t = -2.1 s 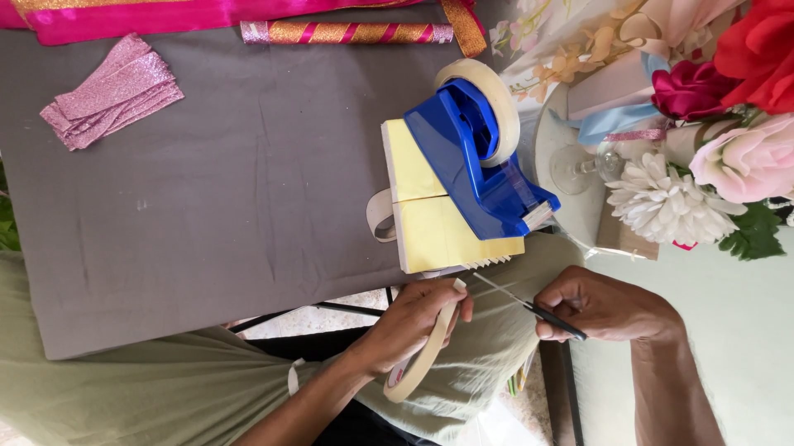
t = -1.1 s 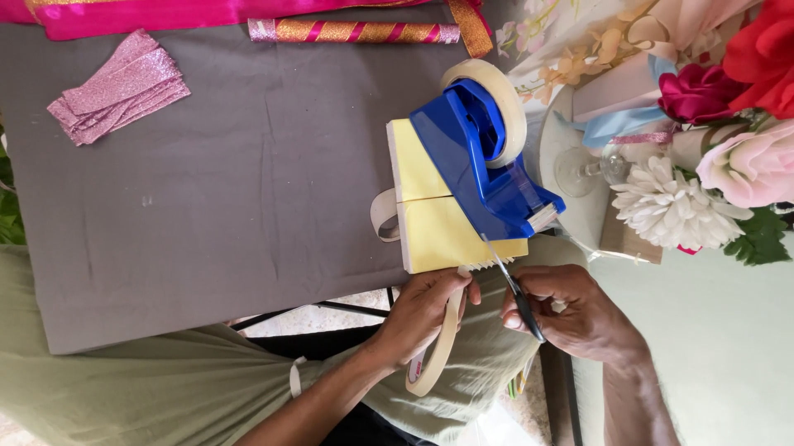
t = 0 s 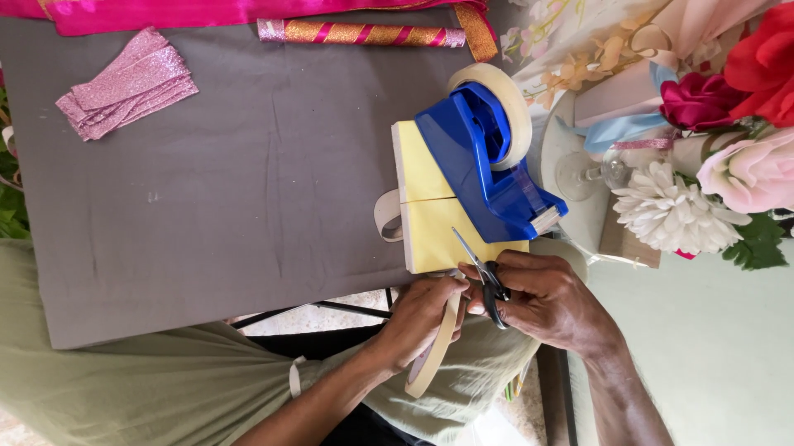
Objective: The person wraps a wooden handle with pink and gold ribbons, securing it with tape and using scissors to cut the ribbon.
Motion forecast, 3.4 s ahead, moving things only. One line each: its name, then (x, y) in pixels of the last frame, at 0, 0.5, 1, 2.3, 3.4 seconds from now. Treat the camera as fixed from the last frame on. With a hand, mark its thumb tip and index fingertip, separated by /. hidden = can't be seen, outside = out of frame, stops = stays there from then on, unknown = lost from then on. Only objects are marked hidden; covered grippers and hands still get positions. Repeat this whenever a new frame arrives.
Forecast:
black-handled scissors: (484, 273) (527, 315) (519, 308) (466, 243) (484, 197)
cream masking tape roll: (434, 339) (431, 338) (431, 340) (335, 387) (297, 334)
left hand: (458, 284)/(467, 311) (461, 283)/(474, 321) (463, 285)/(476, 323) (349, 335)/(377, 367) (197, 347)/(260, 331)
right hand: (476, 313)/(462, 284) (527, 353)/(547, 357) (517, 331)/(556, 341) (453, 289)/(480, 296) outside/(258, 436)

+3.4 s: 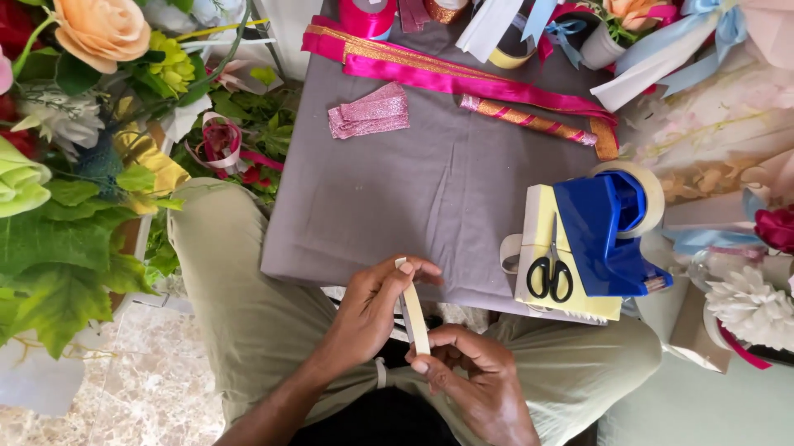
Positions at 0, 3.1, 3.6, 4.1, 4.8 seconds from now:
cream masking tape roll: (413, 312) (472, 328) stops
wooden stick: hidden hidden hidden (482, 346) (379, 309)
pink satin ribbon strip: (459, 84) (459, 84) (459, 84) (459, 84) (524, 220)
right hand: (413, 367)/(414, 355) (451, 412)/(456, 403) unknown

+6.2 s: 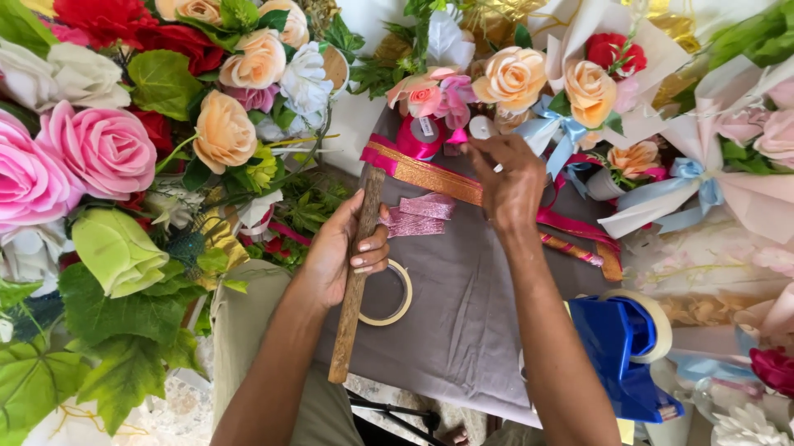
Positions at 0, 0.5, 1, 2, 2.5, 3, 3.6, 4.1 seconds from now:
wooden stick: (356, 273) (392, 300) (487, 333) (478, 311) (470, 308) (490, 330) stops
pink satin ribbon strip: (546, 217) (654, 191) (602, 243) (489, 357) (495, 358) (492, 350) stops
left hand: (358, 189)/(386, 211) (408, 210)/(434, 251) (546, 247)/(538, 304) (541, 300)/(532, 307) (525, 268)/(523, 288) (527, 276)/(525, 325) (545, 290)/(525, 330) (547, 290)/(517, 330)
right hand: (462, 148)/(465, 141) outside unknown

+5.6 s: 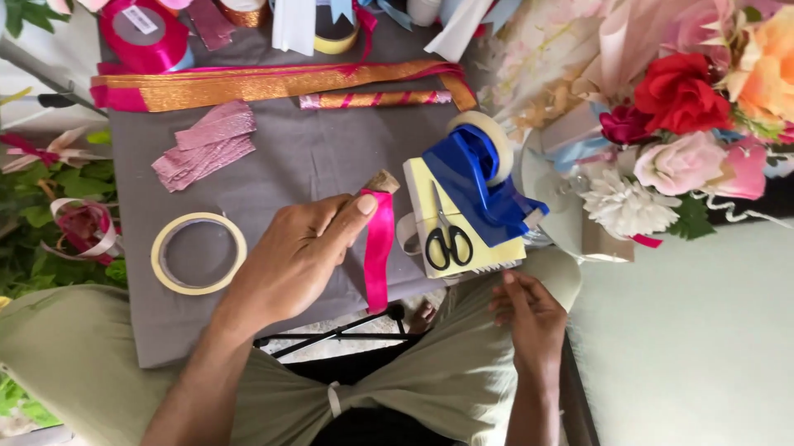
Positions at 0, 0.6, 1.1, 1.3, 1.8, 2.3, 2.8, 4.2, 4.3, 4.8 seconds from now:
wooden stick: (310, 251) (314, 257) (301, 278) (292, 281) (281, 290) (279, 285) (280, 287) (274, 283) (281, 280) (304, 269)
pink satin ribbon strip: (377, 253) (381, 259) (383, 271) (374, 274) (367, 287) (361, 284) (361, 284) (360, 277) (356, 275) (354, 257)
small piece of tape: (507, 269) (515, 266) (520, 265) (528, 269) (388, 228) (383, 224) (382, 223) hidden hidden hidden
left hand: (366, 203)/(343, 260) (376, 220)/(350, 271) (384, 233)/(357, 282) (379, 235)/(349, 284) (374, 247)/(346, 293) (372, 239)/(341, 289) (372, 240)/(338, 288) (360, 212)/(336, 271) (354, 204)/(330, 266) (319, 161)/(332, 236)
right hand: (512, 280)/(506, 275) (521, 269)/(514, 269) (525, 267)/(518, 269) (531, 274)/(528, 271) (413, 247)/(412, 236) (400, 234)/(395, 225) (393, 238)/(395, 228) (385, 212)/(378, 198) (378, 209)/(369, 179) (336, 199)/(348, 212)

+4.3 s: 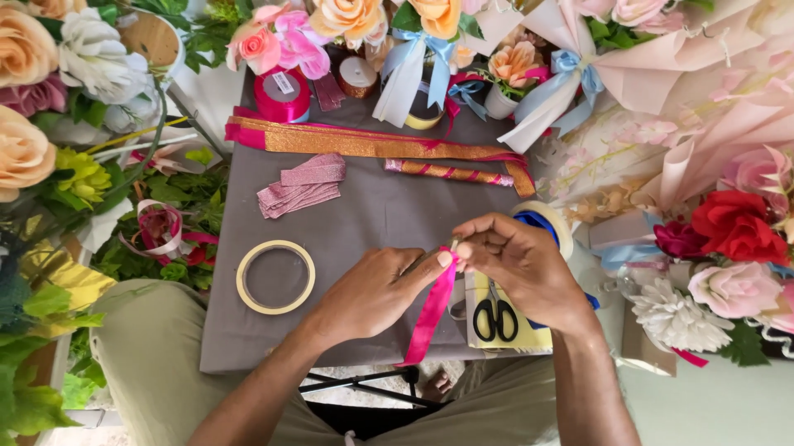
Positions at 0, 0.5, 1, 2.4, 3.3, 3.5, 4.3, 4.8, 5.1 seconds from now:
wooden stick: (370, 302) (385, 297) (390, 295) (400, 284) (416, 274) (414, 275) (405, 270) (405, 276) (405, 281)
pink satin ribbon strip: (431, 312) (432, 296) (450, 281) (461, 280) (465, 279) (461, 276) (455, 276) (458, 278) (461, 279)
left hand: (446, 251)/(409, 299) (419, 210)/(412, 273) (408, 201)/(404, 267) (419, 201)/(411, 270) (432, 218)/(431, 286) (435, 211)/(427, 283) (412, 197)/(407, 264) (407, 200)/(401, 269) (407, 200)/(404, 274)
right hand: (458, 259)/(453, 232) (430, 244)/(435, 256) (434, 240)/(439, 257) (443, 236)/(445, 250) (449, 234)/(442, 234) (442, 233)/(438, 233) (436, 233)/(437, 248) (435, 237)/(435, 239) (436, 238)/(427, 238)

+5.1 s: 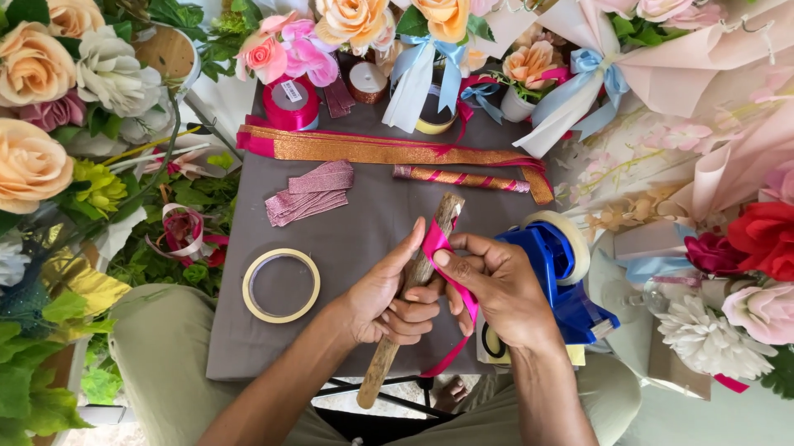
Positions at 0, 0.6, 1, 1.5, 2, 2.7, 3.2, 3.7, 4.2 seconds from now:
wooden stick: (409, 300) (412, 280) (410, 282) (412, 290) (423, 274) (412, 270) (416, 277) (435, 261) (423, 261)
left hand: (412, 215)/(408, 292) (422, 219)/(419, 288) (413, 211)/(411, 280) (416, 221)/(405, 290) (437, 234)/(435, 296) (417, 213)/(412, 279) (415, 220)/(407, 285) (434, 234)/(434, 296) (427, 222)/(422, 289)
right hand: (441, 256)/(433, 254) (443, 249)/(439, 250) (444, 248)/(444, 265) (441, 258)/(439, 253) (452, 247)/(446, 244) (443, 247)/(443, 259) (441, 253)/(438, 249) (453, 248)/(452, 241) (441, 245)/(440, 244)

